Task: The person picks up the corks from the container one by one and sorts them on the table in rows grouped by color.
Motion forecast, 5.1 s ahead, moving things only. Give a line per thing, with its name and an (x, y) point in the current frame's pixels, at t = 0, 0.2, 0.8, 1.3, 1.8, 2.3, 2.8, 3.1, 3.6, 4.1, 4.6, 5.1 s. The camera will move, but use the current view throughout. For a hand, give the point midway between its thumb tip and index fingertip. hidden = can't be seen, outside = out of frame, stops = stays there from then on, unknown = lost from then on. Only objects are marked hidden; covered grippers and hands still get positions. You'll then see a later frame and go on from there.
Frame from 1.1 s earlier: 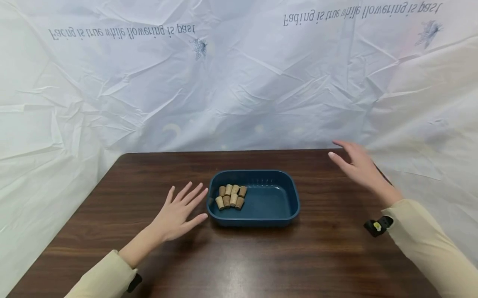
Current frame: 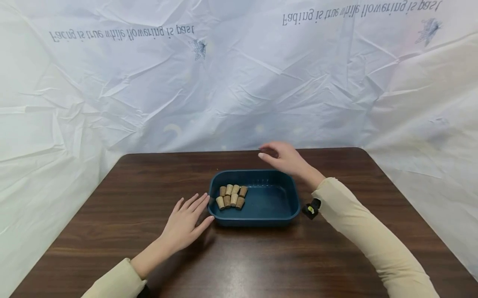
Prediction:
dark brown cork: (243, 191) (243, 191) (243, 191) (243, 191) (243, 191) (243, 192) (242, 191) (242, 189) (244, 174) (264, 169) (282, 167) (299, 171)
right hand: (261, 153) (254, 157) (244, 174) (243, 182) (244, 189) (243, 193) (241, 193) (241, 189) (244, 175) (265, 169) (285, 167) (302, 171)

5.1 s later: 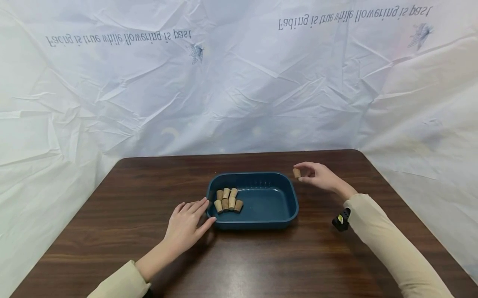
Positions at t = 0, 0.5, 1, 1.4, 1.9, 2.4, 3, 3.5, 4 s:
dark brown cork: (297, 173) (307, 178) (307, 181) stops
right hand: (299, 173) (310, 178) (311, 181) (308, 183) (310, 182) (305, 175) (289, 176) (270, 173) (253, 170)

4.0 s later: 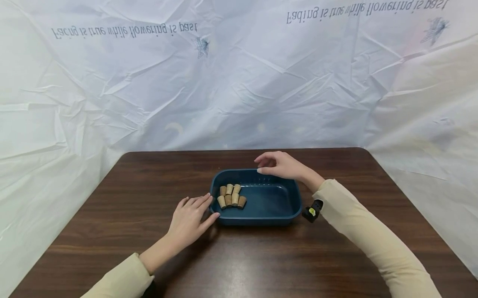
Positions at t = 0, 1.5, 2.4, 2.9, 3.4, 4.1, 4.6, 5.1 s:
dark brown cork: (242, 201) (242, 201) (242, 202) (242, 202) (242, 194) (255, 179) (278, 175) (299, 174)
right hand: (258, 167) (246, 192) (243, 203) (242, 204) (243, 194) (256, 181) (280, 177) (302, 177)

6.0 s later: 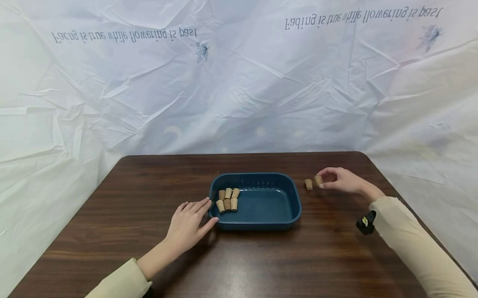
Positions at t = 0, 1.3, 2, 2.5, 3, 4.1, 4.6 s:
right hand: (322, 182) (323, 184) (318, 169) (281, 157) (247, 163) (229, 199) (228, 205)

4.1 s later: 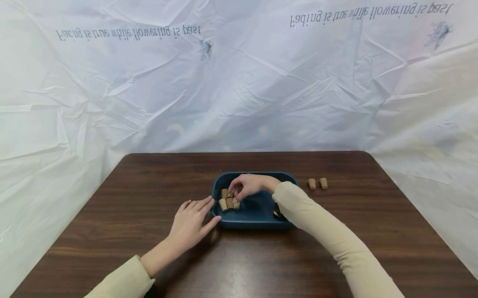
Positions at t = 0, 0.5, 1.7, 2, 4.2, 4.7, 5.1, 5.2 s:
dark brown cork: (229, 203) (230, 202) (236, 188) (246, 183) (331, 180) (337, 183) stops
right hand: (232, 197) (231, 203) (236, 190) (247, 185) (335, 181) (341, 183) stops

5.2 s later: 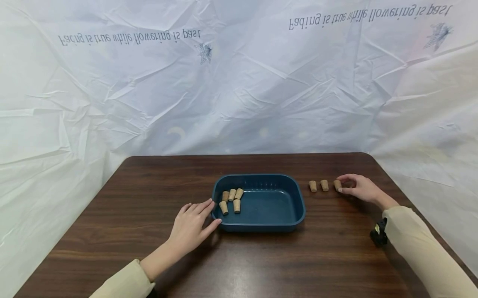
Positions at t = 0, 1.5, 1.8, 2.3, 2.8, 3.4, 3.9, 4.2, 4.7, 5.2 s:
right hand: (342, 186) (318, 171) (301, 167) (263, 168) (242, 178) (231, 192) (226, 197) (225, 199) (226, 202) (227, 198)

